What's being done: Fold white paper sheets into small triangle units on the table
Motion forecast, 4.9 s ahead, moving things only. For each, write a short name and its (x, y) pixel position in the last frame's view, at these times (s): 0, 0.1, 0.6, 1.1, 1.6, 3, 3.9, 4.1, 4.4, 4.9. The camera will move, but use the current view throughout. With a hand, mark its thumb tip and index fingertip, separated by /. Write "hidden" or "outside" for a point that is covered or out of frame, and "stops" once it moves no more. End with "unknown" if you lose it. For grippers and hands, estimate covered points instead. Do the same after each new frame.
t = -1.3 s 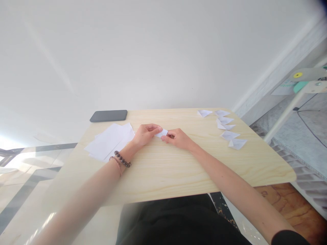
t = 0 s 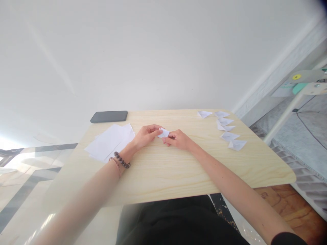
right hand: (164, 140)/(164, 144) (164, 141)/(164, 145) (164, 140)/(164, 145) (164, 141)/(164, 144) (165, 141)/(171, 145) (166, 132)/(164, 133) (172, 127)/(169, 127) (172, 127)/(169, 127) (172, 128)/(167, 126) (168, 133)/(167, 133)

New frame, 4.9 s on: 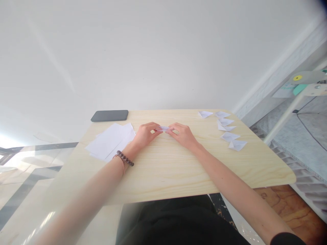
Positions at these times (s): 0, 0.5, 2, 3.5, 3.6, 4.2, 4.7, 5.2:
left hand: (162, 132)/(162, 132) (163, 130)/(161, 129) (162, 133)/(164, 133) (161, 133)/(162, 133) (160, 133)/(162, 132) (155, 131)/(158, 130) (161, 135)/(164, 132) (162, 135)/(162, 134)

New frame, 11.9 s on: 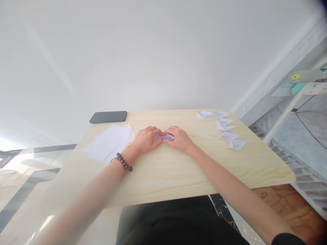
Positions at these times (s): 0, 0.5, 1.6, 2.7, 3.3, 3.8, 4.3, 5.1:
small folded white paper boat: (165, 137) (163, 137) (163, 132) (164, 131) (164, 133) (183, 125) (208, 119) (207, 121)
left hand: (162, 139)/(163, 137) (164, 140)/(162, 136) (157, 134)/(159, 134) (157, 132)/(158, 128) (157, 133)/(157, 133) (164, 136)/(164, 128) (164, 137)/(165, 129) (147, 142)/(149, 130)
right hand: (165, 139)/(163, 136) (166, 139)/(164, 137) (173, 132)/(168, 134) (173, 128)/(171, 128) (171, 131)/(170, 133) (191, 122)/(190, 124) (218, 118)/(218, 119) (171, 130)/(169, 127)

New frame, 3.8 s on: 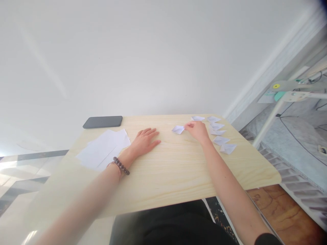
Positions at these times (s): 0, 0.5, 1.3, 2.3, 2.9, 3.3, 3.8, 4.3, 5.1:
small folded white paper boat: (178, 130) (202, 124) stops
white paper sheet: (102, 149) (102, 149) (102, 149) (104, 148) (103, 146) (115, 138) (150, 140) (157, 140) (158, 143)
left hand: (159, 141)/(160, 133) (159, 142)/(160, 134) (142, 147)/(145, 135) (123, 150)/(119, 135) (120, 136)/(119, 129) (125, 121)/(125, 117) (152, 130)/(138, 119) (155, 137)/(156, 133) (145, 124)/(155, 132)
right hand: (186, 127)/(185, 128) (211, 123)/(211, 124) (167, 135)/(164, 132) (166, 136)/(164, 133) (167, 136)/(164, 132) (166, 136)/(164, 133) (160, 137)/(160, 140) (164, 139)/(161, 140) (168, 137)/(160, 133)

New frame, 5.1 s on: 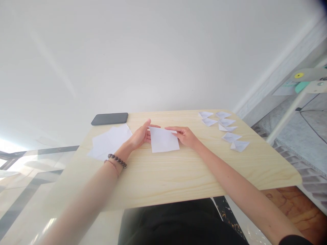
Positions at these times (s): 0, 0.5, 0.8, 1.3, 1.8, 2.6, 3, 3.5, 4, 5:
left hand: (151, 120)/(160, 128) (159, 130)/(162, 130) (159, 130)/(162, 132) (159, 131)/(162, 133) (159, 131)/(162, 133) (159, 131)/(162, 133) (161, 134)/(161, 129) (162, 134)/(162, 134) stops

